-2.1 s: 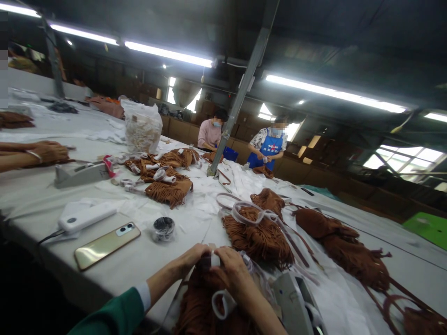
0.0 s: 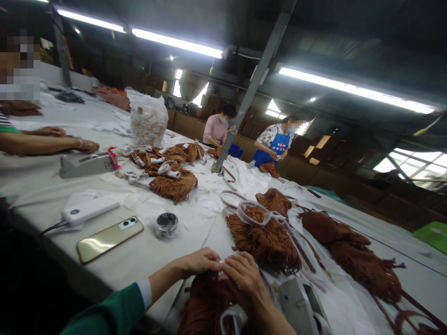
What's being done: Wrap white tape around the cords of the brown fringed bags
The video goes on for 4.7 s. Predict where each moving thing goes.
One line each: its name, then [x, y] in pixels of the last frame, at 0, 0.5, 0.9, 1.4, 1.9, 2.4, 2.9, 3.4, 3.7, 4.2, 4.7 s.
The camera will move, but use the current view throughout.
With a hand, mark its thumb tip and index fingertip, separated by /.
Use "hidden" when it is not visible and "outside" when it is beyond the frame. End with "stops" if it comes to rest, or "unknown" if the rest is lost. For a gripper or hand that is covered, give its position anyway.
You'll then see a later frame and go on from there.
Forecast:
brown fringed bag with strap: [208, 307] [204, 299] [206, 294] [206, 301] [210, 310] [210, 307] [210, 307] [209, 302] [209, 299] [211, 300] [218, 303]
left hand: [224, 267]/[220, 271] [222, 265]/[221, 253] [222, 247]/[222, 251] [224, 273]/[227, 263] [226, 283]/[226, 277] [222, 279]/[229, 278] [222, 271]/[227, 273] [226, 262]/[225, 272] [225, 261]/[220, 267] [223, 256]/[225, 267] [227, 258]/[230, 269]
right hand: [223, 273]/[221, 263] [219, 271]/[224, 263] [223, 270]/[228, 263] [229, 267]/[229, 270] [229, 280]/[232, 272] [235, 271]/[231, 271] [227, 270]/[230, 268] [228, 264]/[224, 256] [230, 262]/[222, 257] [229, 266]/[229, 247] [231, 274]/[230, 250]

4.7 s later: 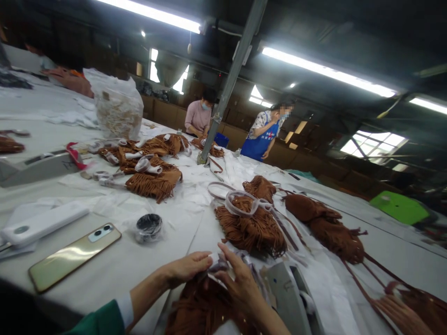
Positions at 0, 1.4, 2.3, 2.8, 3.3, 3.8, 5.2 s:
brown fringed bag with strap: [208, 307] [215, 332] outside [203, 334] [203, 330] [206, 325] [211, 316]
left hand: [215, 259]/[219, 267] [216, 276]/[208, 281] [219, 271]/[210, 275] [217, 272]/[213, 275] [212, 272]/[213, 272] [214, 270]/[216, 269] [206, 255]/[205, 271]
right hand: [221, 272]/[218, 248] outside outside [219, 274]/[214, 282] [215, 267]/[216, 287] [217, 267]/[217, 278] [216, 263]/[213, 265]

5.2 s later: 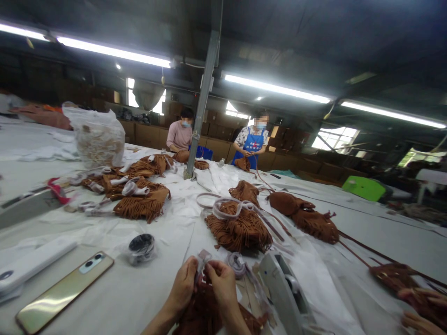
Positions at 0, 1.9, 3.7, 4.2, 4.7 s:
brown fringed bag with strap: [208, 312] [195, 318] [192, 274] [179, 203] [125, 173]
left hand: [197, 257]/[198, 273] [188, 274]/[178, 258] unknown
right hand: [206, 261]/[206, 265] [252, 293]/[249, 283] unknown

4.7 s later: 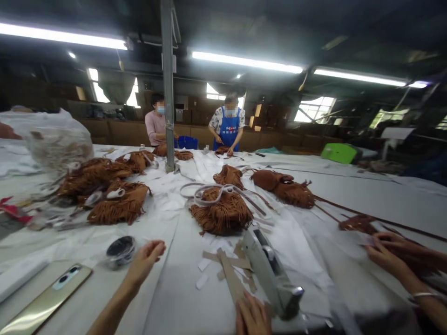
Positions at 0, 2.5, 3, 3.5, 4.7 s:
brown fringed bag with strap: [222, 209] [205, 228] [191, 271] [195, 271] [191, 262]
left hand: [165, 243]/[163, 243] [165, 267]/[170, 268] unknown
right hand: [243, 309]/[236, 297] [212, 250]/[200, 240] [204, 264]/[203, 274] [224, 225]/[223, 237] [233, 226]/[226, 239]

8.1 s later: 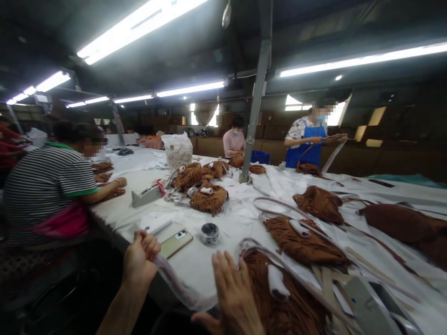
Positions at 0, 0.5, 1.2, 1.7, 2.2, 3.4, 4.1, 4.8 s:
brown fringed bag with strap: [276, 298] [277, 295] [264, 308] [261, 287] [280, 274] [334, 321] [292, 327] [290, 331]
left hand: [144, 229]/[143, 236] [178, 232]/[182, 233] [228, 251]/[236, 257] [239, 228]/[239, 228] [221, 194]/[213, 184] [237, 221]/[239, 222] [288, 295]/[286, 276] [270, 270]/[255, 272]
right hand: [203, 300]/[216, 257] [218, 290]/[211, 276] [241, 256]/[229, 251] [274, 237]/[253, 227] [267, 231]/[286, 241] [268, 263]/[264, 253] [268, 282]/[268, 277] [273, 307]/[266, 277]

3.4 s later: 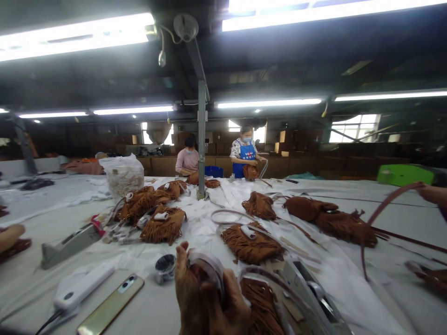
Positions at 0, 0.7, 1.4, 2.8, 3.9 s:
brown fringed bag with strap: [260, 309] [234, 334] outside [237, 334] [229, 291]
left hand: [183, 244]/[187, 243] [228, 303]/[228, 283] [213, 284]/[202, 292] [216, 248]/[209, 256] [175, 188]/[173, 190]
right hand: [209, 278]/[208, 268] [214, 298]/[216, 291] [215, 324]/[211, 293] [208, 298]/[216, 291] [188, 226]/[193, 215]

